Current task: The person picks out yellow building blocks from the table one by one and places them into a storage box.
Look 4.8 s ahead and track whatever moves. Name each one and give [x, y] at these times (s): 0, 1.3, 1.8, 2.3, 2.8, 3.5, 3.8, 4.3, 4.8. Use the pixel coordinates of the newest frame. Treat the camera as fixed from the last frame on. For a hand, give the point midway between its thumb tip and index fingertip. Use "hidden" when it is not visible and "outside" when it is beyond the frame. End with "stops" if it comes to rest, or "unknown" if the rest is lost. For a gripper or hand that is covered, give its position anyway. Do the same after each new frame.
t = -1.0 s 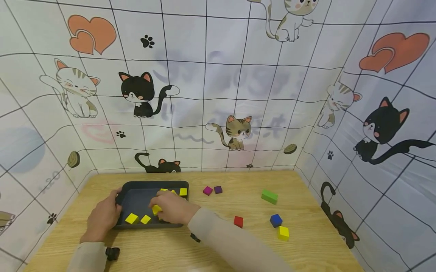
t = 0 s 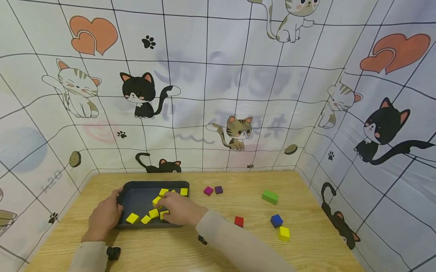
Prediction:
yellow cube block: [284, 233] [284, 233] [284, 233] [284, 233] [284, 233] [282, 231] [279, 231] [275, 230] [271, 227]
right hand: [162, 213] [217, 217] [251, 217] [275, 227] [277, 229] [276, 233] [275, 233] [272, 231] [269, 229]

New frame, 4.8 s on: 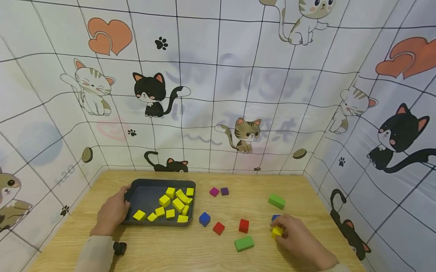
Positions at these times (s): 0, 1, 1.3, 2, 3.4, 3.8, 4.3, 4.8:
yellow cube block: [277, 232] [248, 210] [238, 205] [217, 200] [170, 195] [156, 199] [153, 201] [145, 206]
right hand: [275, 234] [247, 212] [238, 208] [216, 201] [168, 199] [157, 202] [154, 203] [152, 204]

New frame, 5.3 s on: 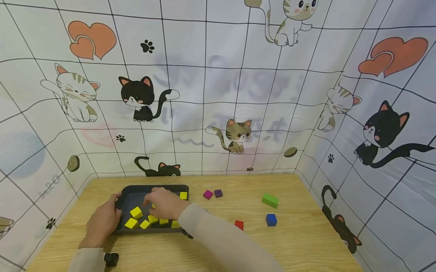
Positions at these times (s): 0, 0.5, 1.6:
right hand: [149, 210] [163, 210] [230, 202]

